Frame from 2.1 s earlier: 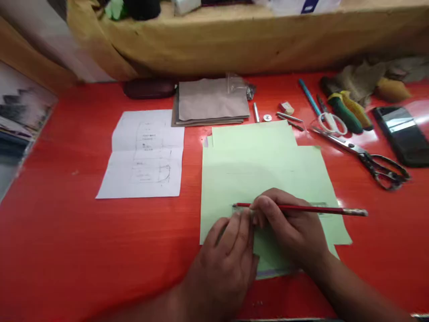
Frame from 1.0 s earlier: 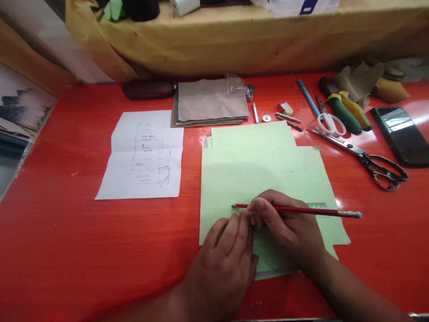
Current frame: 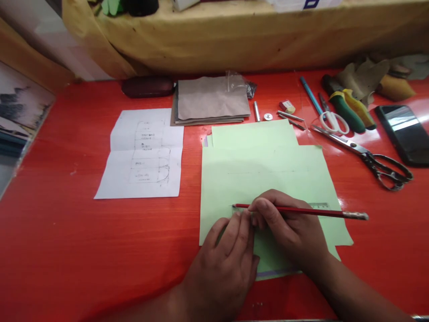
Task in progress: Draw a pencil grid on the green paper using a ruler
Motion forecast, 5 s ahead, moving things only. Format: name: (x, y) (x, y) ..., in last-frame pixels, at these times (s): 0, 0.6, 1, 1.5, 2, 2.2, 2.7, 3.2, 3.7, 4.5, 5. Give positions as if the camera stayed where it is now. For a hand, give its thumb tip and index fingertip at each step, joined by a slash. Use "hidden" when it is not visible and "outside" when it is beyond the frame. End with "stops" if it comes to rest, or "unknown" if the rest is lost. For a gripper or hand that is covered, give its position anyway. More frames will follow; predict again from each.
red pencil: (300, 211) (301, 213) (307, 208) (351, 261) (323, 277) (347, 271) (371, 254) (372, 260) (362, 258) (372, 265) (373, 270)
clear plastic ruler: (281, 212) (281, 212) (278, 214) (283, 232) (319, 248) (330, 244) (341, 231) (335, 232) (330, 230) (337, 237) (338, 236)
green paper sheet with pencil lines: (270, 193) (270, 193) (270, 193) (270, 193) (270, 193) (270, 193) (270, 195) (273, 200) (272, 200) (277, 201) (274, 199)
left hand: (257, 255)/(256, 225) (256, 255)/(255, 224) (258, 255)/(257, 222) (261, 261)/(261, 228) (261, 267)/(268, 245) (248, 246)/(259, 224) (252, 232)/(250, 197) (246, 225)/(249, 192) (241, 221)/(249, 192) (283, 222)/(285, 207) (288, 216)/(289, 208)
right hand: (257, 197)/(253, 217) (257, 199)/(255, 221) (275, 192)/(262, 206) (300, 228)/(290, 224) (310, 255)/(287, 242) (330, 250)/(311, 235) (358, 237)/(343, 220) (359, 240)/(341, 232) (349, 239)/(335, 234) (363, 247)/(344, 240) (361, 249)/(342, 242)

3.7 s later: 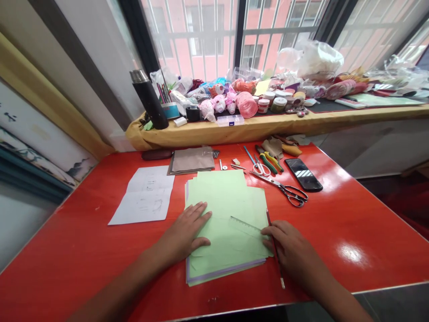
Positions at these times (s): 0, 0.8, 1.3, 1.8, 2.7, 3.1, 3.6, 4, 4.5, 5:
red pencil: (276, 249) (278, 251) (278, 254) (301, 255) (309, 252) (302, 250) (268, 230) (248, 211) (251, 219) (254, 222)
clear plastic ruler: (253, 230) (252, 230) (255, 231) (265, 224) (265, 224) (265, 224) (242, 217) (229, 203) (230, 209) (229, 211)
green paper sheet with pencil lines: (228, 219) (225, 216) (226, 216) (227, 216) (235, 232) (235, 234) (226, 220) stops
left hand: (208, 238)/(212, 214) (228, 229)/(229, 218) (236, 227)/(233, 221) (230, 223)/(228, 215) (216, 232)/(229, 210) (223, 248)/(218, 208) (203, 208)/(206, 200) (214, 217)/(221, 210) (211, 221)/(220, 216) (210, 229)/(221, 218)
right hand: (267, 236)/(262, 236) (272, 238)/(264, 238) (271, 240)/(263, 238) (286, 236)/(282, 240) (290, 229)/(288, 233) (282, 230)/(281, 236) (258, 216)/(254, 221) (241, 200)/(237, 205) (243, 213)/(238, 208) (250, 214)/(241, 211)

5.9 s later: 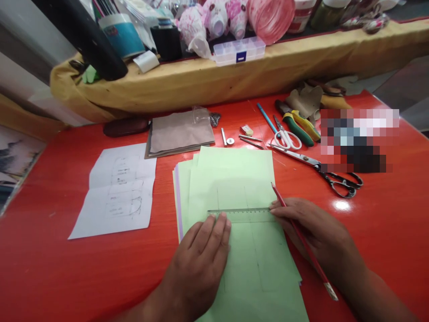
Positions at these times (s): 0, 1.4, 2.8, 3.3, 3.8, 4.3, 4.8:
left hand: (212, 249)/(230, 225) (218, 247)/(232, 224) (224, 244)/(231, 224) (224, 242)/(232, 224) (224, 240)/(236, 226) (216, 239)/(234, 222) (220, 239)/(237, 226)
right hand: (282, 218)/(272, 215) (276, 219)/(268, 216) (279, 222)/(270, 219) (279, 217)/(271, 216) (281, 217)/(275, 220) (289, 226)/(275, 222) (288, 234)/(274, 226)

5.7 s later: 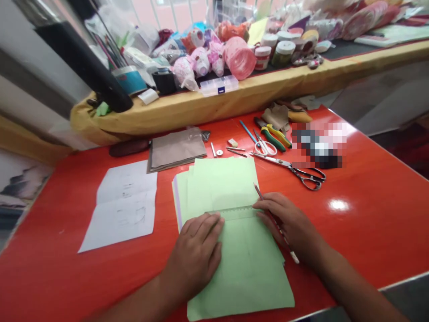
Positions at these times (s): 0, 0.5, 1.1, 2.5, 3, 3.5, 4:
red pencil: (276, 223) (277, 225) (275, 225) (260, 225) (261, 220) stops
left hand: (217, 240)/(225, 222) (217, 242)/(224, 223) (217, 242)/(225, 225) (226, 246)/(227, 222) (226, 244)/(226, 221) stops
right hand: (259, 212)/(252, 211) (261, 214)/(253, 212) (261, 211)/(253, 214) (246, 214)/(235, 212) (246, 211)/(241, 209) stops

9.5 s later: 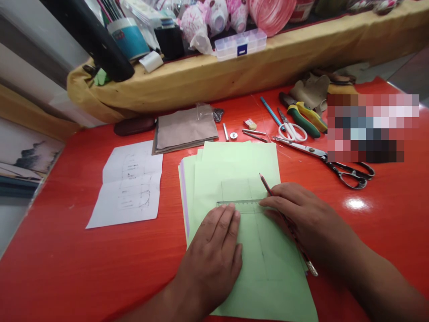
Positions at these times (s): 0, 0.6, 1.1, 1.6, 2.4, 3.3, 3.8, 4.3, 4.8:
red pencil: (288, 224) (287, 224) (287, 223) (287, 223) (287, 223) (320, 213) (268, 184) (263, 187) (261, 190)
right hand: (270, 208)/(261, 208) (270, 208)/(261, 208) (271, 208)/(261, 207) (270, 208)/(262, 207) (269, 209)/(262, 208) (269, 205)/(255, 216) (238, 178)/(237, 200) (233, 182)/(234, 202) (231, 186)/(232, 204)

